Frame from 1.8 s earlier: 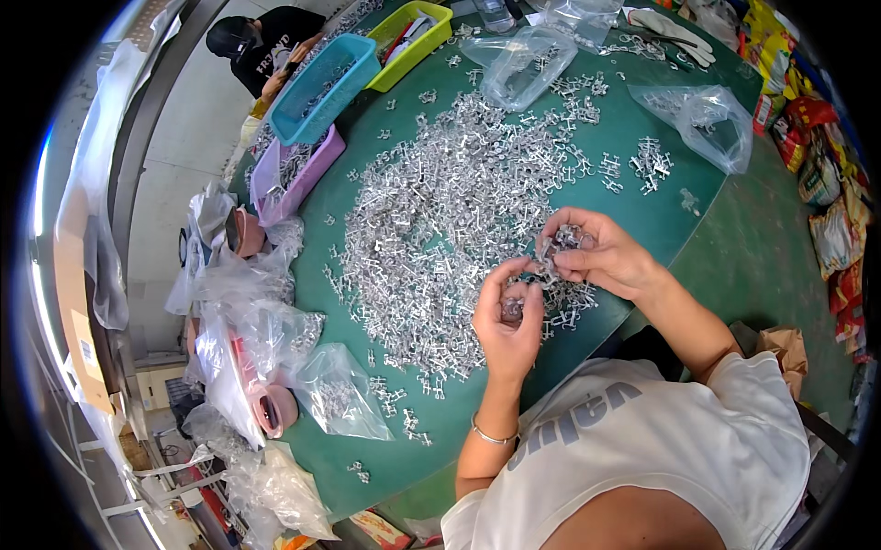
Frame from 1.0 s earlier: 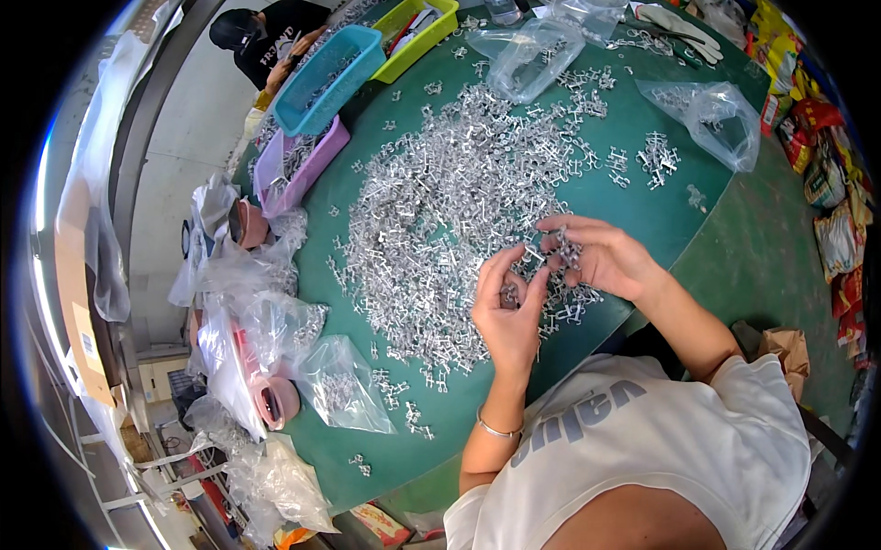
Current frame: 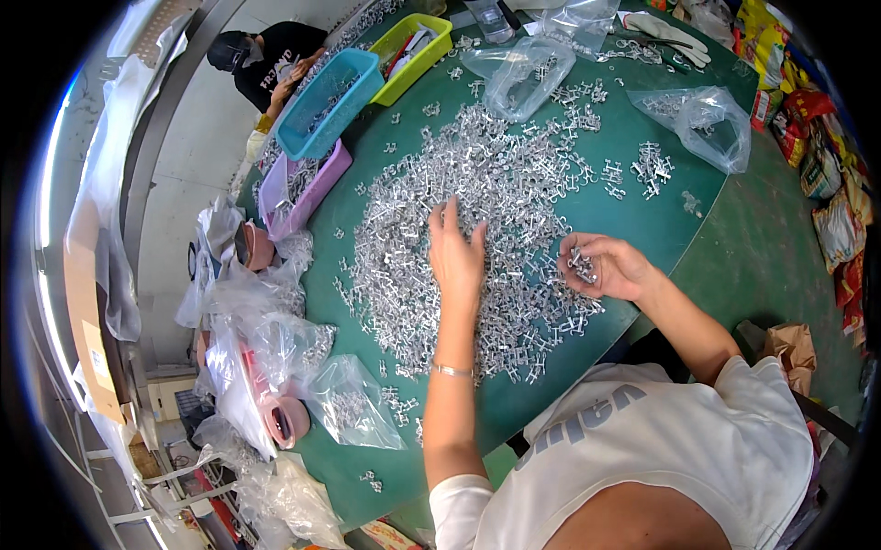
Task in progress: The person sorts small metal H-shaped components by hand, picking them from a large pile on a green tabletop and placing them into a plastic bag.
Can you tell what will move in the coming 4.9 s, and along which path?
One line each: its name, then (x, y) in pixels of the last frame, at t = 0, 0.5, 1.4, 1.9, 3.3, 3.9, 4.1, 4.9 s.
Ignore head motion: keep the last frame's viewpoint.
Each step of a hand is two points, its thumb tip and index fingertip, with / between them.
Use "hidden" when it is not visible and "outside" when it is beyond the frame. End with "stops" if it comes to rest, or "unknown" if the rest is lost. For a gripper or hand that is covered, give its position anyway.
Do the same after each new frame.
handful of metal H-shaped parts: (582, 265) (532, 193) (487, 148) (543, 179) hidden hidden hidden hidden
small heap of metal H-shaped parts: (651, 168) (651, 168) (651, 168) (651, 168) (651, 168) (619, 212) (606, 219) (596, 220)
left hand: (478, 222)/(452, 197) (482, 237)/(472, 214) (485, 241)/(478, 218) (483, 240)/(478, 216) outside outside (483, 343)/(465, 322) (563, 318)/(563, 304)
right hand: (580, 244)/(567, 253) (525, 173)/(517, 184) (480, 158)/(474, 151) (535, 181)/(523, 170) (715, 138)/(714, 128) (614, 216)/(616, 206) (616, 212)/(613, 207) (614, 224)/(611, 209)

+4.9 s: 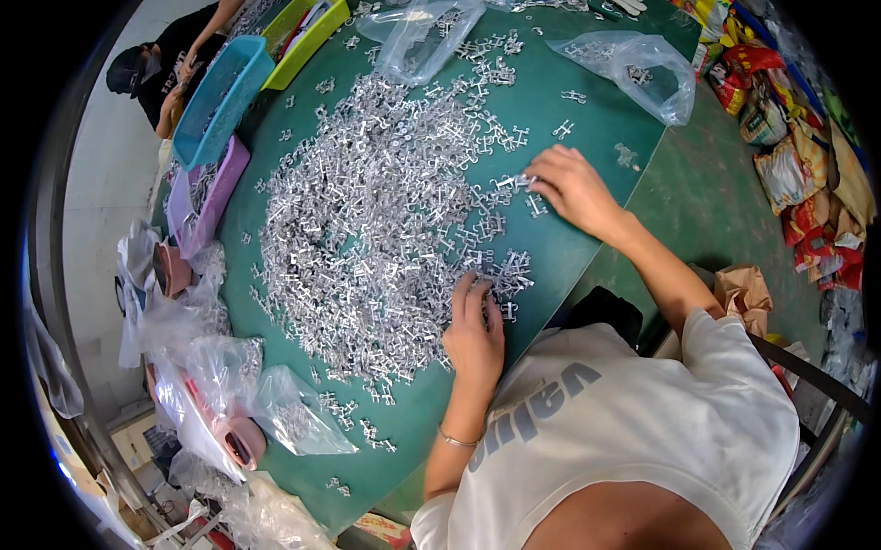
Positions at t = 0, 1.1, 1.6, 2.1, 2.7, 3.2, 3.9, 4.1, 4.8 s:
tangled bunch of metal H-shaped parts: (486, 300) (501, 260) (500, 278) (500, 267) (513, 277) (506, 273) (496, 281) (503, 279) (509, 286)
left hand: (489, 297)/(487, 283) (504, 271)/(497, 258) (509, 277)/(500, 271) (493, 273)/(502, 274) (497, 280)/(508, 280) (508, 285)/(492, 258) (495, 295)/(479, 273) (502, 296)/(486, 272) (513, 306)/(494, 289)
right hand: (537, 187)/(531, 171) (523, 261)/(517, 250) (522, 273)/(511, 253) (516, 247)/(505, 238) (520, 261)/(515, 269) (522, 254)/(517, 264) (507, 264)/(498, 263) (499, 291)/(490, 269) (512, 297)/(508, 277)

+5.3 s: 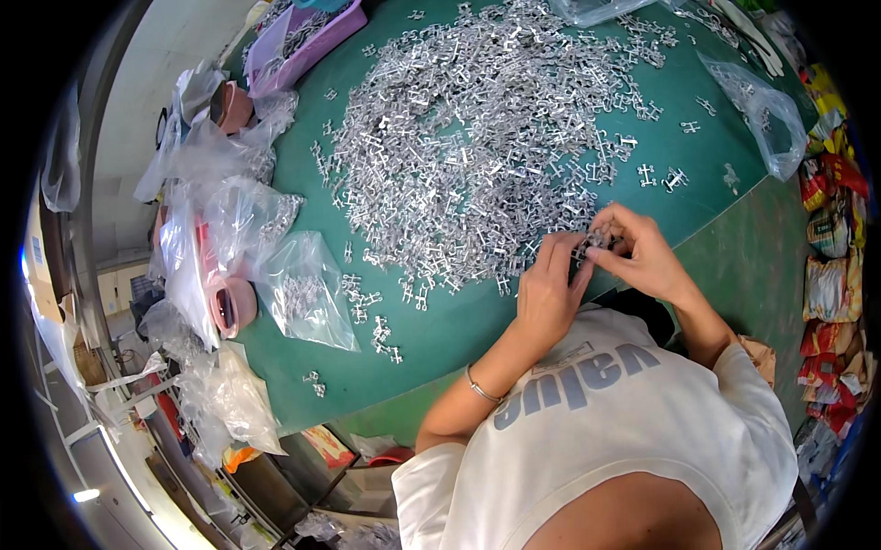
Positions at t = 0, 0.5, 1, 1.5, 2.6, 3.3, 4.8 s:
tangled bunch of metal H-shaped parts: (595, 241) (469, 221) (459, 277) (504, 260) (521, 284) (523, 279) (526, 288)
left hand: (586, 261)/(577, 234) (482, 206)/(476, 201) (485, 254)/(485, 249) (501, 270)/(509, 257) (512, 281)/(522, 274) (515, 277)/(530, 280) (511, 288)/(522, 299)
right hand: (595, 251)/(597, 233) (568, 208)/(561, 190) (509, 223)/(514, 237) (521, 239)/(524, 250) (536, 285)/(541, 279) (539, 281)/(548, 280) (538, 287)/(542, 287)

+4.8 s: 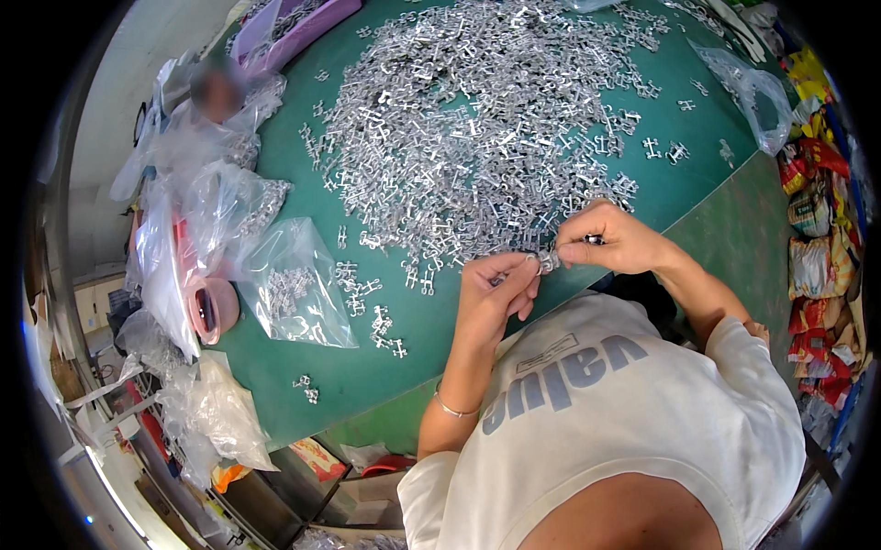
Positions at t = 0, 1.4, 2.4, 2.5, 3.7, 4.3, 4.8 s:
tangled bunch of metal H-shaped parts: (546, 260) (494, 233) (544, 226) (545, 226) (541, 250) stops
left hand: (531, 261)/(541, 273) (490, 230)/(502, 224) (542, 236)/(538, 227) (544, 239)/(539, 230) (541, 253)/(542, 244) (544, 251)/(546, 248) (542, 258)/(537, 257)
right hand: (561, 257)/(562, 258) (564, 168)/(562, 161) (564, 241)/(546, 207) (564, 241)/(546, 207) (564, 237)/(566, 241) (562, 241)/(553, 233) (559, 247)/(560, 243)

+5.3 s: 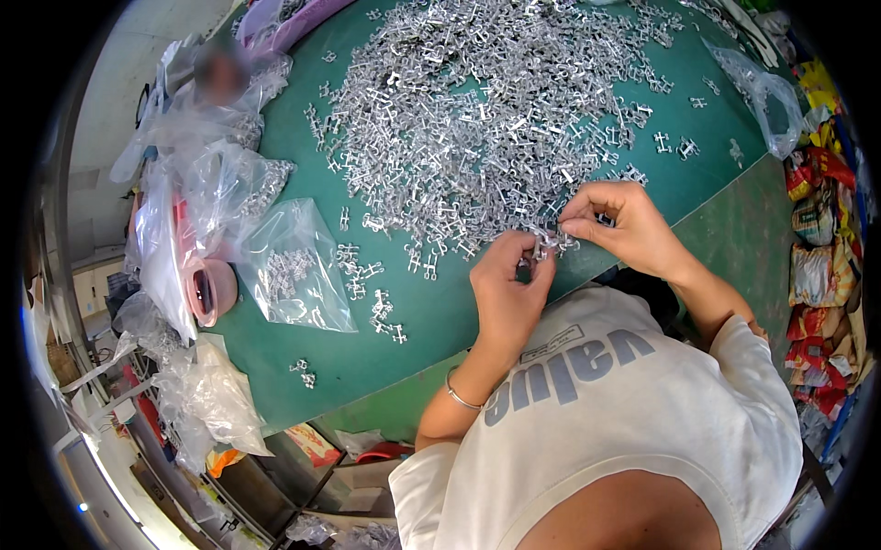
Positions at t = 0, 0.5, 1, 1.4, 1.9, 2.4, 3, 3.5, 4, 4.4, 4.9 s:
tangled bunch of metal H-shaped parts: (540, 249) (543, 240) (543, 241) (537, 235) (540, 238) (546, 233) (552, 233) (557, 243) (552, 229) (576, 216) (625, 196)
left hand: (548, 247)/(541, 245) (552, 243)/(547, 241) (546, 243)/(543, 237) (534, 236)/(528, 233) (536, 238)/(532, 232) (550, 239)/(539, 230) (552, 234)/(556, 226) (556, 243)/(562, 240) (540, 235)/(542, 230) (568, 215)/(571, 213) (613, 198)/(617, 194)
right hand: (567, 229)/(569, 226) (567, 227)/(565, 225) (566, 231)/(568, 228) (566, 238)/(570, 222) (562, 238)/(568, 226) (565, 240)/(576, 230) (576, 213)/(557, 215) (580, 230)/(576, 222) (578, 226)/(579, 219) (607, 215)/(596, 196) (647, 199)/(640, 178)

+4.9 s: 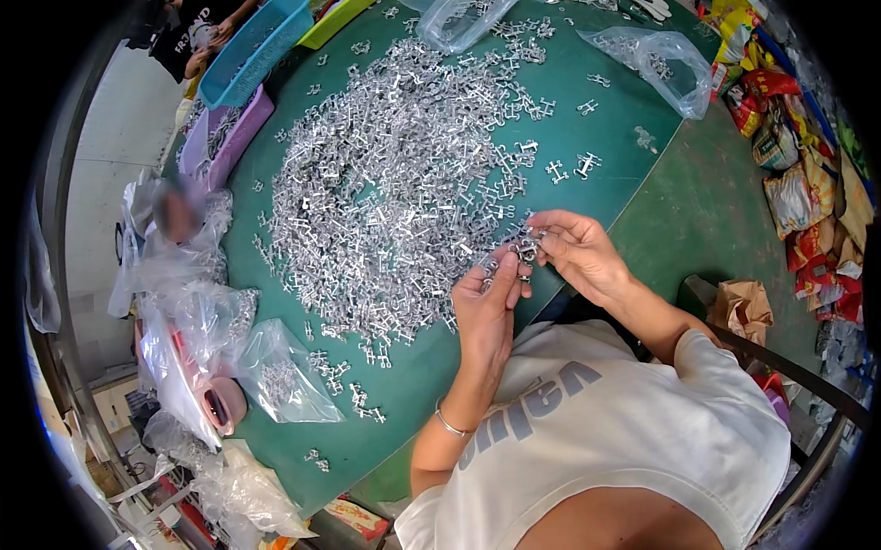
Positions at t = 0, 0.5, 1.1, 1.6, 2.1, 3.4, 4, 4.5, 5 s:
tangled bunch of metal H-shaped parts: (522, 249) (526, 252) (528, 258) (525, 261) (522, 255) (523, 288) (523, 291) (437, 290) (443, 287)
left hand: (510, 256)/(517, 248) (513, 258)/(518, 252) (521, 261)/(521, 251) (518, 260)/(523, 252) (521, 256)/(521, 248) (513, 292)/(522, 295) (505, 289)/(515, 294) (444, 282)/(449, 270) (449, 282)/(454, 268)
right hand: (544, 244)/(532, 226) (550, 258)/(546, 245) (554, 270)/(540, 245) (551, 267)/(536, 243) (550, 241)/(536, 229) (524, 279)/(516, 274) (527, 276)/(527, 279) (589, 171)/(588, 156) (571, 216)/(573, 191)

